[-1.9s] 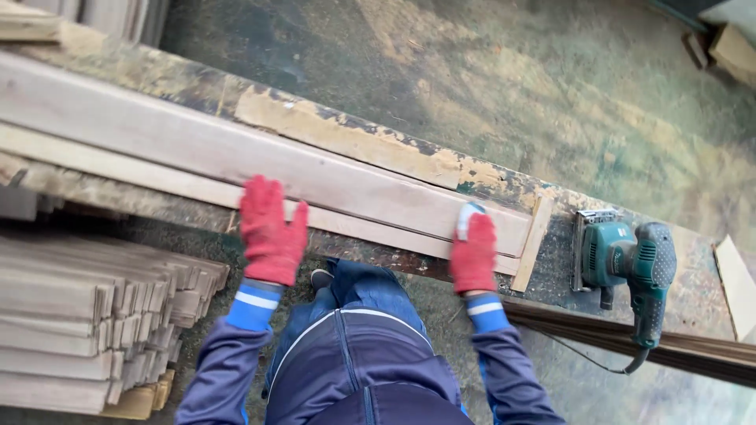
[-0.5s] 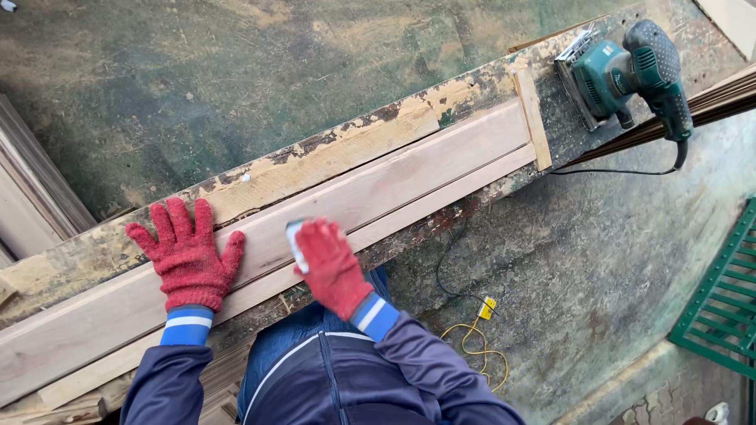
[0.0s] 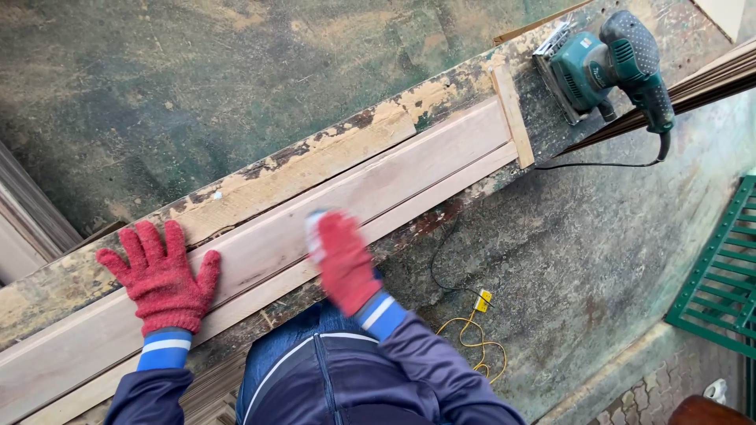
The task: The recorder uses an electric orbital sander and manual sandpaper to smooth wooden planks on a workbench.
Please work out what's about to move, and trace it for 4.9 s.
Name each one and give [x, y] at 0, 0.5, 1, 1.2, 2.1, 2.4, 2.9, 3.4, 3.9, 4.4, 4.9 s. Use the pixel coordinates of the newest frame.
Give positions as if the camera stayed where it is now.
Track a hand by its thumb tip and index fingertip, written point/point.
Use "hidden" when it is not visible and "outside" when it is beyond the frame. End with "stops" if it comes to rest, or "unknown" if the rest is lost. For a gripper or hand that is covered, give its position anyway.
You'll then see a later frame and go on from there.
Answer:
small folded blue-white sandpaper: [319, 231] [407, 165] [474, 102] [317, 199] [462, 141] [366, 203] [287, 241] [312, 229] [333, 225] [357, 191] [389, 167]
left hand: [215, 256]/[170, 222] [196, 250]/[145, 223] [200, 223]/[130, 204] [196, 220]/[130, 200] [199, 224]/[136, 205] [200, 229]/[140, 209] [204, 229]/[147, 207] [205, 236]/[150, 213] [203, 234]/[147, 214] [205, 232]/[150, 213] [214, 217]/[152, 203]
right hand: [324, 243]/[331, 214] [395, 183]/[406, 160] [446, 120]/[468, 102] [331, 208]/[329, 177] [444, 157]/[459, 138] [376, 206]/[373, 185] [301, 243]/[287, 225] [333, 243]/[334, 213] [344, 238]/[351, 208] [368, 202]/[365, 191] [393, 189]/[384, 168]

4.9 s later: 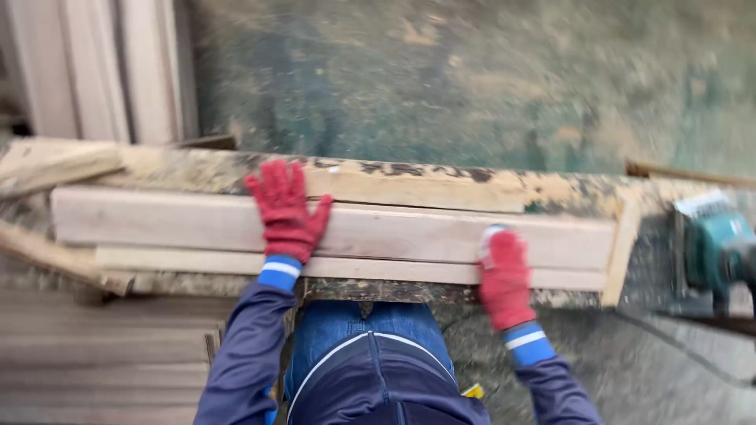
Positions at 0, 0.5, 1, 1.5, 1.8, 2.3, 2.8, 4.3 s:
small folded blue-white sandpaper: [493, 242] [378, 255] [86, 219] [210, 256] [65, 249] [49, 259] [53, 251] [13, 269]
left hand: [331, 198]/[298, 163] [99, 253]/[57, 255] [94, 240]/[25, 260] [60, 253]/[30, 250] [45, 256]/[20, 251] [41, 257]/[9, 254] [33, 257]/[5, 255] [41, 264]/outside
right hand: [483, 260]/[489, 240] [382, 275]/[355, 252] [116, 246]/[79, 226] [225, 275]/[195, 256] [91, 273]/[64, 256] [69, 280]/[45, 268] [66, 274]/[51, 255] [21, 288]/[9, 274]

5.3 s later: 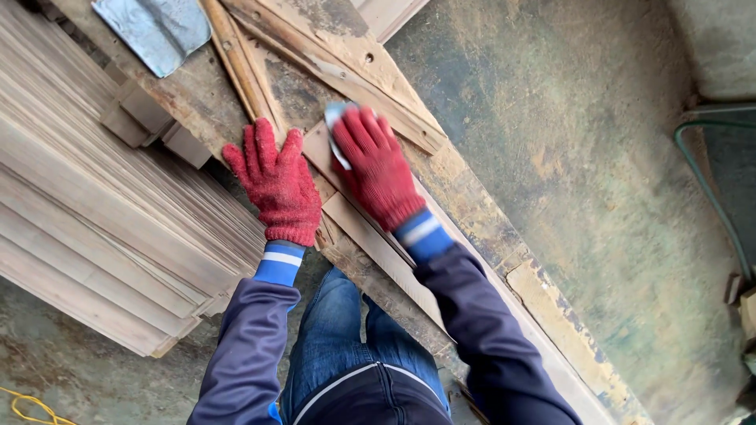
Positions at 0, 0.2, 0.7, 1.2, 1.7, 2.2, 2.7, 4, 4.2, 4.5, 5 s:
small folded blue-white sandpaper: [343, 126] [437, 259] [330, 154] [364, 194] [368, 203] [395, 239] [381, 181] [443, 271] [450, 268] [496, 315] [484, 304]
left hand: [301, 150]/[295, 127] [299, 146]/[295, 123] [293, 136]/[288, 113] [298, 139]/[293, 112] [298, 137]/[293, 112] [295, 138]/[290, 114] [302, 140]/[295, 114] [408, 221]/[382, 185] stops
right hand: [333, 162]/[336, 128] [420, 275]/[425, 252] [321, 193]/[327, 162] [351, 218]/[355, 192] [351, 216]/[352, 191] [380, 254]/[381, 231] [372, 206]/[376, 179] [429, 292]/[440, 270] [437, 293]/[450, 270] [472, 330]/[485, 309] [463, 317]/[476, 298]

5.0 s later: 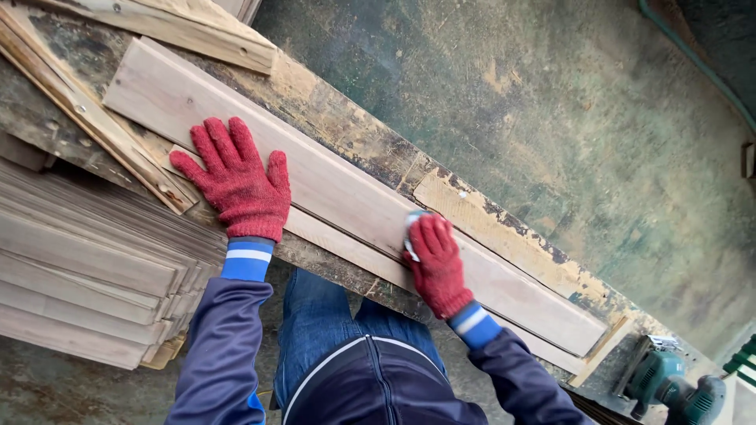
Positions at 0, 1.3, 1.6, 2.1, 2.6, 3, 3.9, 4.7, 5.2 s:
small folded blue-white sandpaper: [417, 230] [417, 235] [314, 161] [412, 232] [428, 265] [366, 241] [415, 261] [479, 291] [506, 312]
left hand: [281, 157]/[233, 126] [278, 157]/[231, 125] [278, 156]/[230, 126] [279, 158]/[232, 126] [281, 154]/[235, 122] [282, 154]/[236, 124] [280, 155]/[239, 123] [389, 201]/[360, 170] [391, 204]/[362, 173]
right hand: [397, 251]/[405, 226] [394, 253]/[406, 228] [309, 197]/[311, 162] [394, 250]/[404, 225] [415, 283]/[413, 261] [365, 259]/[357, 238] [399, 278]/[400, 254] [461, 310]/[470, 287] [486, 324]/[494, 301]

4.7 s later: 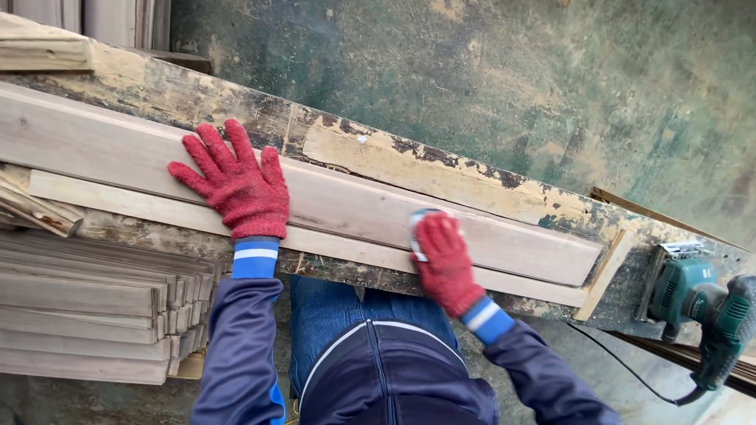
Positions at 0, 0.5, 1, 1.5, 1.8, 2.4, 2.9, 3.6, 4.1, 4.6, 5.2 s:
small folded blue-white sandpaper: [424, 229] [463, 245] [423, 246] [391, 236] [399, 241] [462, 248] [416, 236] [442, 251] [414, 243] [448, 243] [491, 239]
left hand: [276, 152]/[232, 126] [278, 154]/[235, 129] [275, 152]/[230, 128] [275, 153]/[232, 128] [274, 152]/[231, 126] [278, 148]/[238, 120] [278, 151]/[232, 129] [382, 182]/[353, 156] [383, 182]/[354, 156] [380, 177]/[349, 146] [384, 176]/[355, 144]
right hand: [409, 254]/[413, 227] [443, 263]/[448, 236] [417, 268]/[410, 244] [392, 264]/[387, 239] [387, 264]/[386, 239] [441, 271]/[447, 245] [418, 261]/[415, 233] [455, 271]/[440, 253] [427, 264]/[411, 245] [450, 266]/[445, 240] [485, 258]/[490, 232]

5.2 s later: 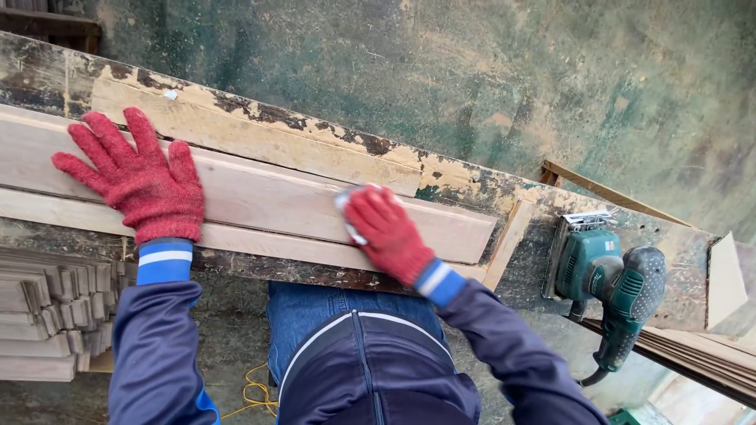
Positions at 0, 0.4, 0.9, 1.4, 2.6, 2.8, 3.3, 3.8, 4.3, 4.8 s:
small folded blue-white sandpaper: [354, 209] [471, 235] [435, 250] [425, 247] [464, 236] [353, 219] [446, 227] [394, 229] [379, 238] [391, 239]
left hand: [182, 140]/[130, 102] [179, 143]/[126, 107] [173, 143]/[123, 110] [173, 140]/[122, 109] [175, 149]/[124, 113] [173, 146]/[124, 112] [174, 148]/[132, 119] [183, 151]/[137, 121] [181, 153]/[131, 121] [179, 155]/[122, 123]
right hand: [353, 232]/[347, 202] [452, 253]/[459, 223] [422, 272]/[421, 243] [420, 269]/[410, 243] [441, 252]/[450, 225] [349, 244]/[350, 213] [423, 244]/[436, 218] [391, 249]/[400, 220] [377, 258]/[380, 230] [393, 258]/[391, 233]

